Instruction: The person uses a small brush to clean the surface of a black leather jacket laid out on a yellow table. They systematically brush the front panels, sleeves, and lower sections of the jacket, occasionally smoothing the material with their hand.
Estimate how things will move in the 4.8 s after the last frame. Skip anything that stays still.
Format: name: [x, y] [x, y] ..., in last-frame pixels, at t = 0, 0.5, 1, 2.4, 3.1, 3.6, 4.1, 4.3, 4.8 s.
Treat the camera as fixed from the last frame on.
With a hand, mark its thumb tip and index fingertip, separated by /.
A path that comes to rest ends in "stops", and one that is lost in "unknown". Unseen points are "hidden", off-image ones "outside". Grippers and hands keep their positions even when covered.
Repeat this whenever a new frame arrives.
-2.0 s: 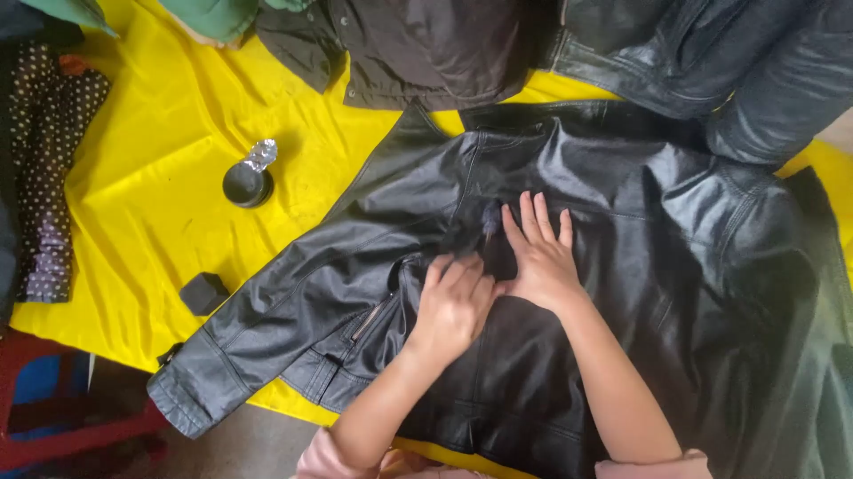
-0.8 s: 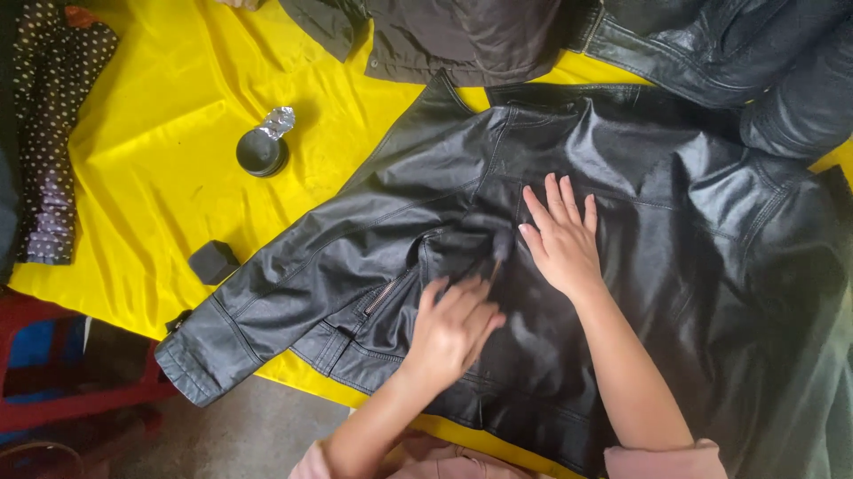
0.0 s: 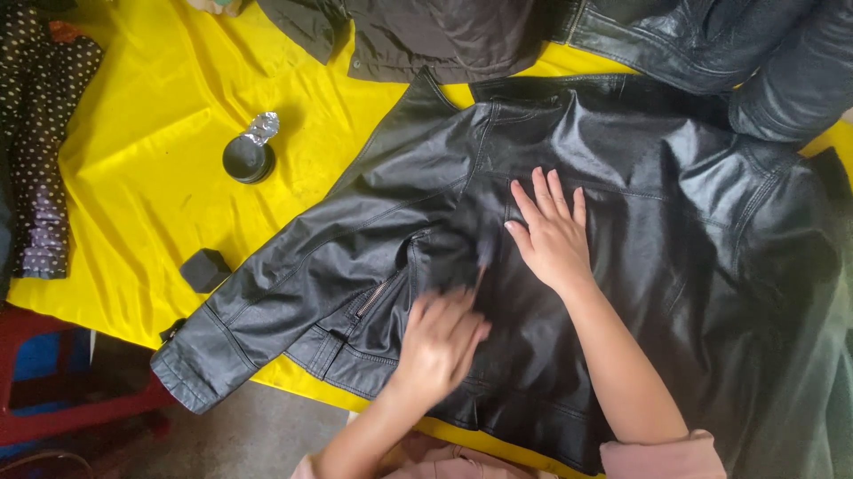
small wooden-handled brush with a dark padded tip: [478, 279] [479, 285] [416, 334] [419, 269] [421, 320] [407, 298] [437, 328] [441, 302] [471, 353]
left hand: [485, 327]/[479, 322] [485, 328]/[481, 323] [388, 386]/[403, 377] [438, 314]/[421, 318] [441, 372]/[431, 378] [414, 339]/[409, 345] [445, 378]/[434, 376] [448, 347]/[439, 347] [479, 399]/[463, 403]
right hand: [510, 223]/[515, 184] [510, 223]/[513, 184] [509, 224]/[512, 185] [468, 323]/[491, 248] [469, 323]/[497, 243] [470, 322]/[498, 243] [458, 391]/[492, 310] [475, 400]/[506, 326] [465, 399]/[506, 340]

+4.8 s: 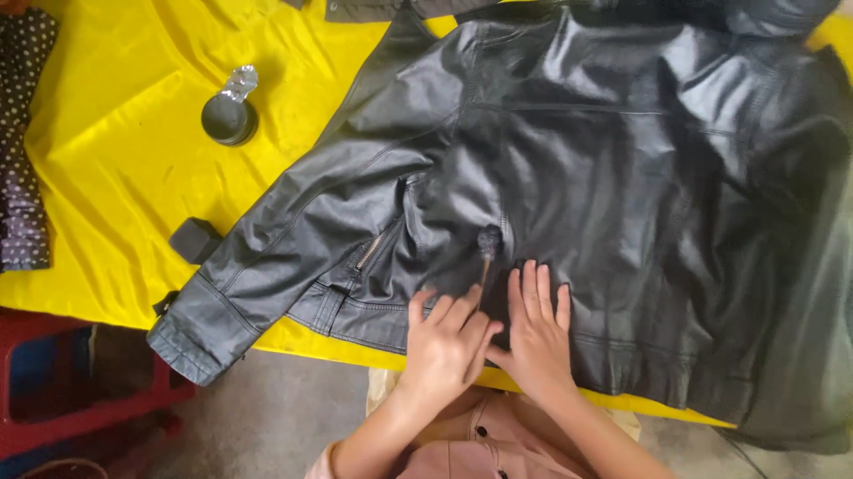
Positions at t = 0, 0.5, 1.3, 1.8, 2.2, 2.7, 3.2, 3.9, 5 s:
small wooden-handled brush with a dark padded tip: [482, 278] [491, 285] [472, 216] [450, 325] [400, 289] [423, 282] [448, 315] [389, 295] [209, 157]
left hand: [495, 322]/[479, 331] [504, 329]/[491, 333] [483, 253]/[489, 264] [457, 372]/[450, 373] [378, 347]/[398, 347] [425, 317]/[427, 315] [453, 358]/[445, 360] [368, 343]/[391, 343] [198, 152]/[223, 169]

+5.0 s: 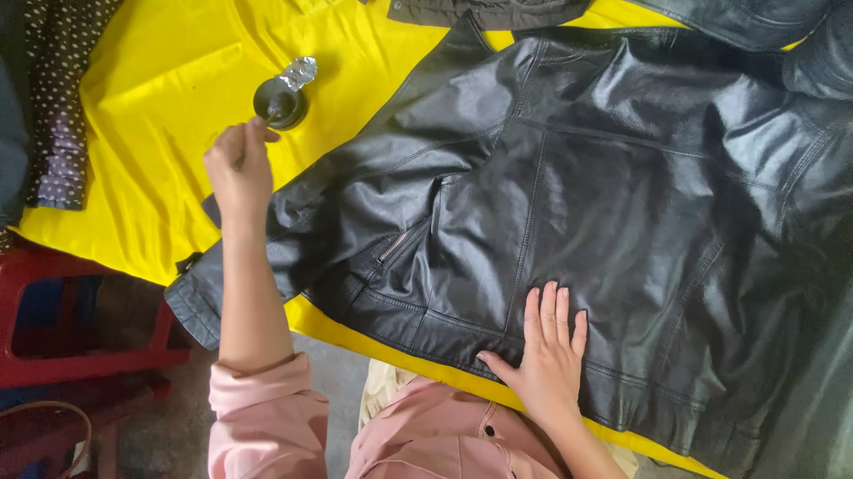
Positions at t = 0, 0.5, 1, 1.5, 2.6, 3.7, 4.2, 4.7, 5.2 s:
small wooden-handled brush with a dark padded tip: [263, 126] [338, 240] [373, 263] [383, 267] [466, 314] [444, 350] [420, 334] [397, 299] [468, 277]
left hand: [254, 119]/[273, 140] [267, 234]/[291, 263] [315, 248]/[331, 280] [321, 252]/[339, 282] [470, 367]/[462, 354] [447, 407]/[443, 392] [424, 388]/[417, 382] [393, 349]/[401, 335] [464, 322]/[463, 319]
right hand: [481, 355]/[534, 291] [481, 353]/[536, 292] [480, 354]/[534, 292] [481, 354]/[535, 292] [472, 384]/[471, 329] [465, 383]/[462, 336] [461, 384]/[460, 336] [457, 406]/[460, 340] [423, 422]/[422, 351]

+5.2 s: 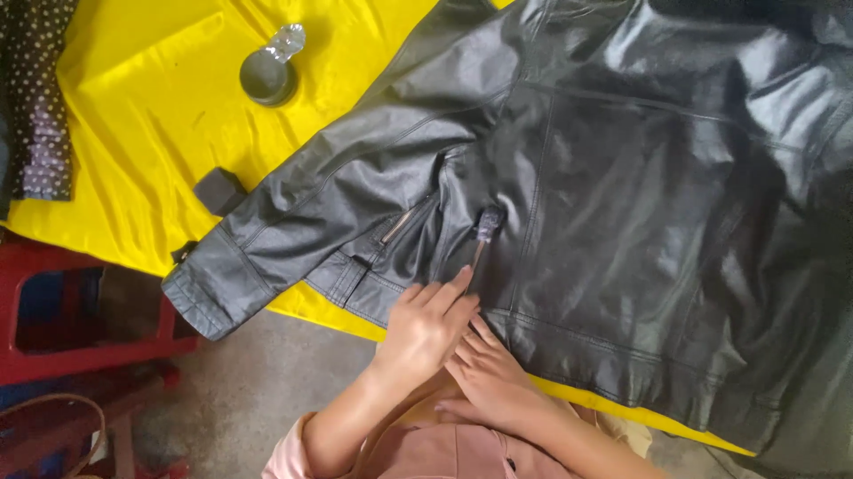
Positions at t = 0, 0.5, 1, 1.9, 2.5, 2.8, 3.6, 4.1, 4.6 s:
small wooden-handled brush with a dark padded tip: [476, 259] [467, 258] [439, 287] [460, 256] [516, 286] [505, 320] [525, 248] [518, 156] [483, 193]
left hand: [473, 306]/[471, 303] [462, 300]/[464, 301] [428, 340]/[432, 344] [446, 308]/[460, 290] [495, 336]/[511, 328] [483, 358]/[489, 371] [509, 286]/[513, 294] [501, 195]/[516, 185] [473, 235]/[491, 231]
right hand: [433, 406]/[429, 335] [435, 403]/[429, 337] [439, 406]/[440, 348] [456, 414]/[441, 341] [489, 414]/[480, 349] stops

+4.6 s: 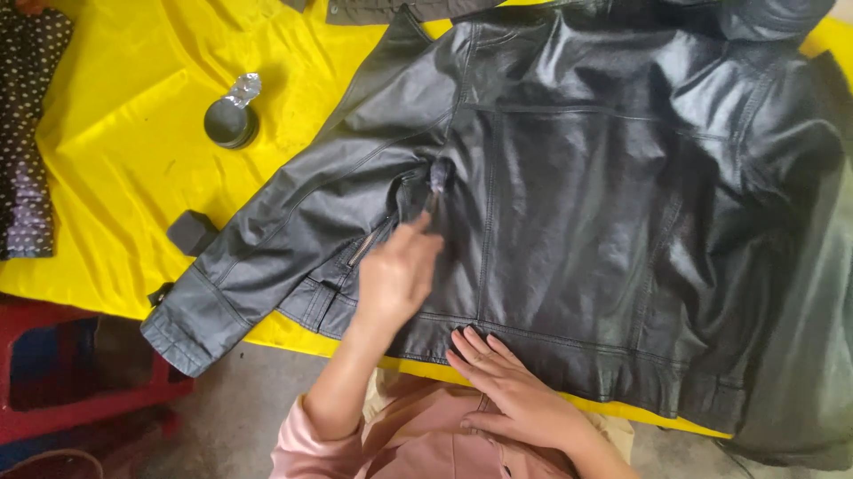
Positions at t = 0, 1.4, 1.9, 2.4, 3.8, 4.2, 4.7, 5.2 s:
small wooden-handled brush with a dark padded tip: [428, 209] [473, 263] [345, 266] hidden [366, 243] [385, 266] [388, 248] [390, 249]
left hand: [423, 249]/[440, 244] [423, 349]/[389, 264] unknown
right hand: [461, 421]/[446, 354] [453, 275]/[454, 288] [307, 331]/[357, 194] outside/[272, 390] [474, 322]/[460, 297] [462, 355]/[433, 323] [465, 355]/[435, 322] [468, 376]/[434, 330]

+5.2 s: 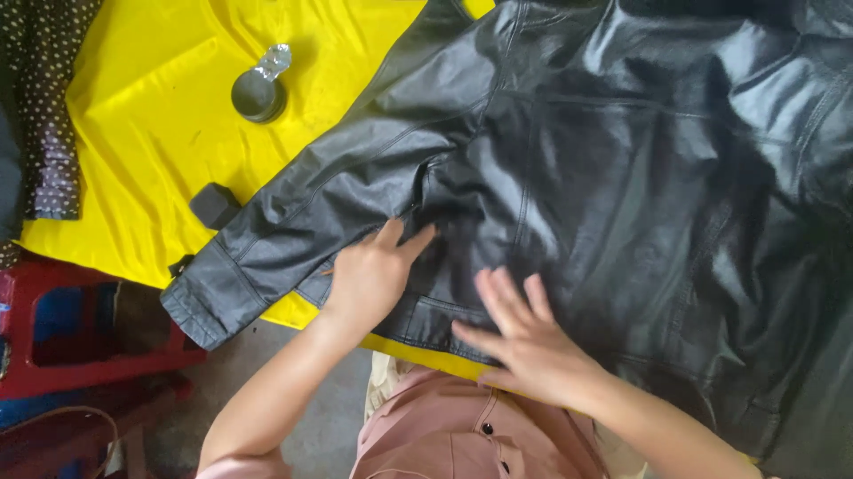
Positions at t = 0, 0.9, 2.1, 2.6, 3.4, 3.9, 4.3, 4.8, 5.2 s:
small wooden-handled brush with a dark padded tip: [413, 241] [462, 229] [449, 295] [463, 299] [495, 297] [491, 298] [467, 290] [568, 295] [592, 309]
left hand: [397, 250]/[432, 226] [452, 233]/[481, 215] [450, 309]/[475, 307] [467, 314]/[500, 303] [504, 317]/[529, 311] [515, 326]/[522, 325] [496, 329]/[512, 308] [582, 297]/[600, 294] [640, 331]/[625, 344]
right hand: [484, 377]/[453, 328] [485, 427]/[442, 376] [487, 432]/[439, 379] [487, 431]/[440, 379] [486, 432]/[443, 380] [487, 431]/[446, 380] [483, 429]/[442, 379] [488, 431]/[450, 381] [481, 428]/[445, 382]

